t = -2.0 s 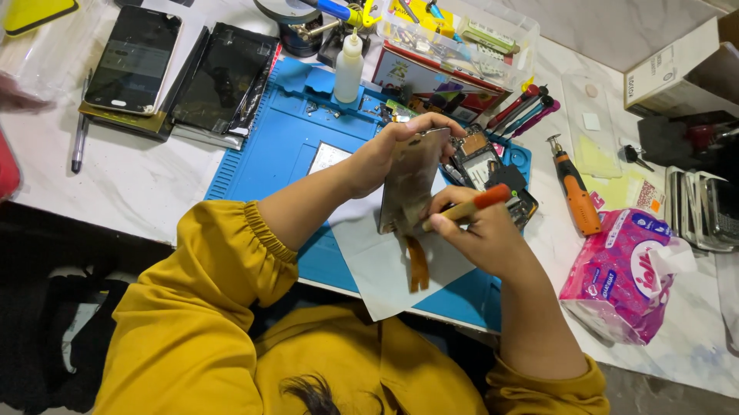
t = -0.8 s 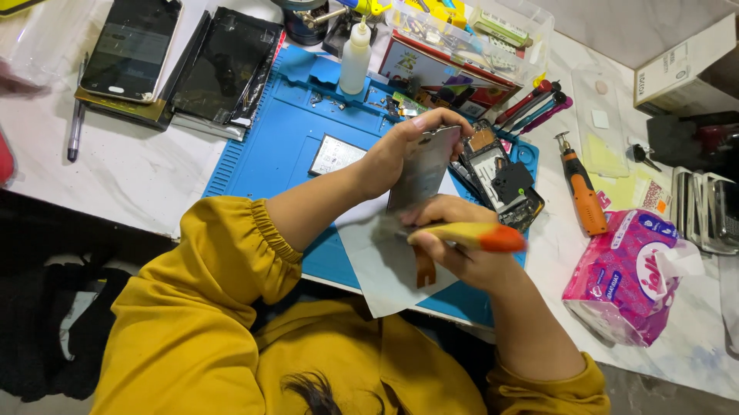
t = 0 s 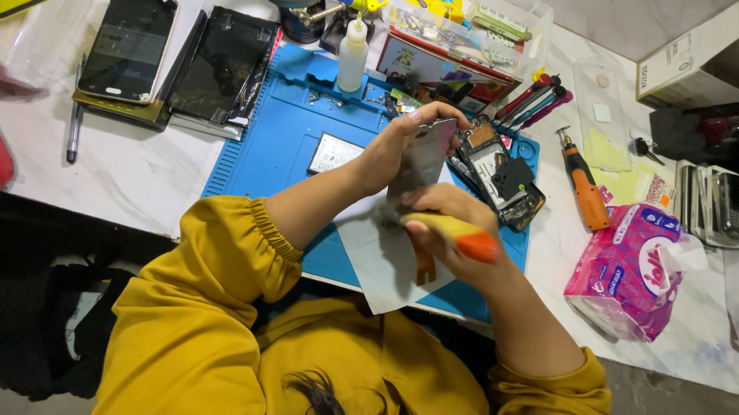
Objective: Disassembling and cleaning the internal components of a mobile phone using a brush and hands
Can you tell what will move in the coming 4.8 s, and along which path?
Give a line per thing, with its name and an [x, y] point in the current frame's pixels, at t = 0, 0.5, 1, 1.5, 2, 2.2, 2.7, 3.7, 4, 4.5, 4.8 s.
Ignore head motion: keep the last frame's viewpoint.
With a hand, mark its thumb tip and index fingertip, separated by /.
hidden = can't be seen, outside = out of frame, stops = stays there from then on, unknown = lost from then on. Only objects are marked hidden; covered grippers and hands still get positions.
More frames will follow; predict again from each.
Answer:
wooden paintbrush with red tip: [439, 226] [434, 227] [454, 210] [482, 190] [445, 203] [469, 193] [482, 179] [467, 191] [477, 186] [455, 188] [541, 208]
left hand: [419, 115]/[464, 122] [419, 114]/[464, 124] [411, 102]/[458, 114] [412, 101]/[458, 113] [413, 104]/[459, 116] [415, 105]/[459, 118] [402, 95]/[447, 108] [404, 96]/[449, 107] [401, 93]/[447, 104] [404, 92]/[448, 106] [424, 109]/[470, 119]
right hand: [399, 226]/[411, 209] [401, 226]/[410, 213] [423, 210]/[424, 207] [454, 186]/[455, 192] [415, 206]/[422, 202] [442, 192]/[446, 194] [455, 177]/[454, 179] [437, 191]/[444, 187] [449, 184]/[448, 181] [434, 198]/[433, 195] [530, 211]/[514, 174]

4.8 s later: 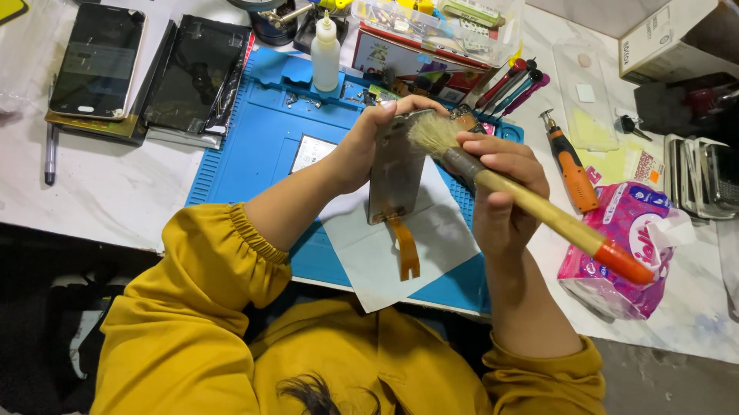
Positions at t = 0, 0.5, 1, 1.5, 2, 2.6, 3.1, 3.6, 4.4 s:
phone display panel with orange flex cable: [396, 167] [396, 168] [399, 163] [396, 160] [374, 134] [386, 158] [375, 147] stops
wooden paintbrush with red tip: [514, 194] [440, 201] [403, 245] [431, 236] [586, 168] [486, 184] [484, 172] [467, 208] [470, 221]
left hand: [394, 103]/[443, 109] [389, 106]/[435, 110] [398, 106]/[434, 113] [390, 98]/[431, 109] [324, 69]/[374, 69] [350, 87]/[403, 98] [337, 78]/[387, 86] [335, 74]/[385, 83] [333, 73]/[384, 83]
right hand: [501, 198]/[487, 162] [412, 209]/[406, 206] [378, 252]/[386, 237] [393, 237]/[393, 221] [577, 161]/[556, 148] [453, 176]/[448, 170] [463, 167]/[459, 163] [431, 205]/[425, 200] [431, 222]/[428, 215]

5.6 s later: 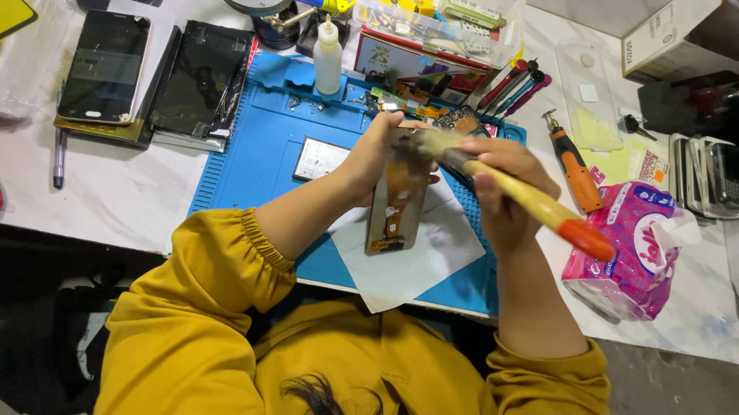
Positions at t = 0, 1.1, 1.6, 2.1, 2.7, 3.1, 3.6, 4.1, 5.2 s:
phone display panel with orange flex cable: [400, 191] [403, 183] [399, 176] [398, 177] [400, 178] [400, 176] [396, 166] [396, 164] [334, 91]
wooden paintbrush with red tip: [510, 188] [507, 226] [422, 233] [412, 232] [488, 194] [493, 182] [471, 208] [498, 176] [563, 179]
left hand: [403, 114]/[440, 133] [400, 108]/[449, 129] [396, 100]/[441, 126] [395, 96]/[439, 125] [396, 97]/[442, 126] [396, 101]/[442, 124] [379, 87]/[433, 109] [383, 87]/[436, 113] [257, 31]/[324, 15]
right hand: [478, 170]/[480, 161] [470, 219]/[455, 200] [397, 233]/[398, 229] [393, 241]/[395, 237] [447, 194]/[434, 188] [461, 183]/[448, 184] [438, 211]/[433, 202] [461, 183]/[456, 168] [586, 130]/[590, 125]

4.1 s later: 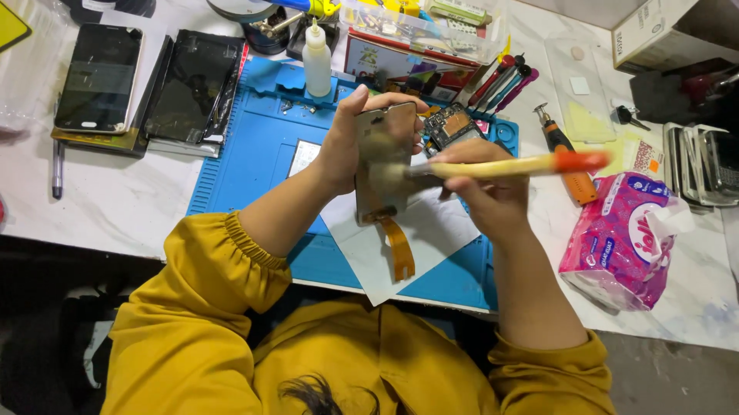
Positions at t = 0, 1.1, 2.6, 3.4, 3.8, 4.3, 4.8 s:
phone display panel with orange flex cable: [385, 161] [307, 99] [272, 95] [226, 97] [238, 100] [217, 109] [313, 143]
wooden paintbrush with red tip: [485, 169] [555, 172] [578, 161] stops
white tissue sheet: [395, 236] [395, 236] [370, 241] [390, 263] [401, 263] [395, 264] [437, 248]
left hand: [368, 86]/[422, 110] [245, 37]/[309, 18] [228, 36]/[283, 14] [231, 37]/[287, 23] [246, 33]/[308, 28] [255, 18]/[320, 33] [327, 50]/[365, 82]
right hand: [450, 178]/[444, 164] [576, 122]/[580, 116] [374, 188]/[363, 173] [410, 246]/[414, 247] [425, 248]/[414, 226] [414, 217]/[421, 209] [494, 160]/[505, 134]

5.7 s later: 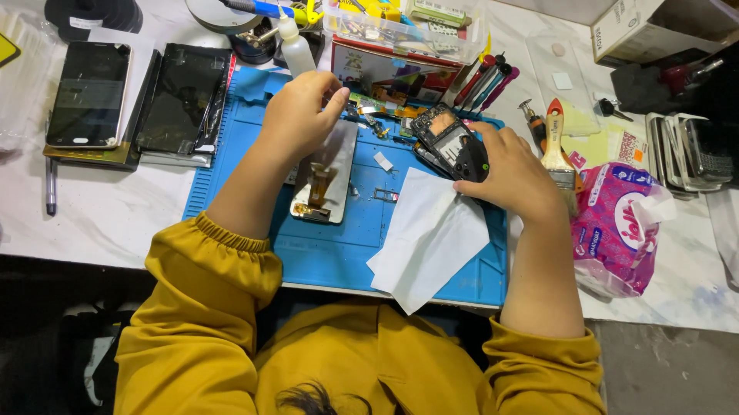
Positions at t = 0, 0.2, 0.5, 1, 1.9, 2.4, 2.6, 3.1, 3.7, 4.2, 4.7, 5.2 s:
phone display panel with orange flex cable: [326, 171] [324, 196] stops
wooden paintbrush with red tip: [555, 158] [555, 158] [555, 158] [555, 158] [555, 158] [555, 158] [555, 158] [555, 158] [555, 158] [558, 154] [617, 131] [467, 164]
black phone midframe with copper patch: [451, 145] [448, 145] [442, 130] [393, 144] [379, 133] [391, 162] [393, 168] [382, 161] [378, 174] [380, 167] [377, 151] [387, 138]
small flat black phone cover piece: [471, 159] [471, 157] [467, 149] [416, 166] [435, 221] stops
thin black flex strip: hidden hidden hidden hidden [392, 141] [406, 176] [408, 180] [453, 172] [442, 165] stops
left hand: [344, 90]/[336, 102] [334, 84]/[356, 70] [373, 115]/[377, 65] [392, 158]/[405, 96] [367, 139]/[393, 86] [389, 178]/[415, 115] [388, 184]/[415, 125] [379, 180]/[407, 120] [350, 186]/[416, 128] [344, 167]/[420, 111] [355, 167]/[405, 98] [394, 169]/[397, 91]
right hand: [457, 188]/[470, 124] [462, 184]/[468, 125] [455, 177]/[468, 121] [410, 190]/[420, 137] [437, 184]/[435, 182] [406, 215]/[404, 146] [406, 206]/[407, 148] [448, 180]/[455, 161] [561, 117]/[561, 95] [541, 152]/[568, 138] [646, 104]/[639, 114] [471, 183]/[475, 170]

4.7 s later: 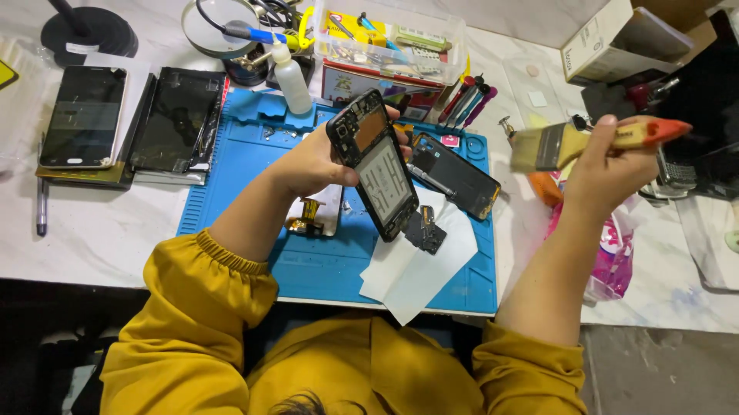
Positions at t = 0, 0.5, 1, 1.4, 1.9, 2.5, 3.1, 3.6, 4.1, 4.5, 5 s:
wooden paintbrush with red tip: [589, 141] [461, 171] [461, 175] [458, 180] [459, 183] [459, 185] [498, 193] [491, 187] [510, 185] [490, 197] [468, 213]
black phone midframe with copper patch: [373, 165] [381, 153] [383, 152] [383, 150] [379, 149] [373, 146] [376, 160] [375, 162] [369, 159] [358, 151] [359, 150]
left hand: [354, 180]/[397, 116] [388, 182]/[389, 110] [392, 178]/[392, 110] [391, 175]/[390, 108] [391, 177]/[393, 108] [386, 179]/[389, 103] [372, 192]/[400, 118] [371, 200]/[403, 129] [359, 177]/[395, 119] [355, 181]/[387, 107] [348, 176]/[384, 108]
right hand: [615, 119]/[610, 128] [461, 193]/[464, 181] [452, 197]/[452, 191] [442, 198]/[444, 192] [445, 190]/[451, 194] [461, 189]/[462, 194] [509, 188]/[495, 194] [506, 188]/[491, 188] [527, 178]/[509, 183] [505, 199]/[497, 200] [472, 213]/[471, 212]

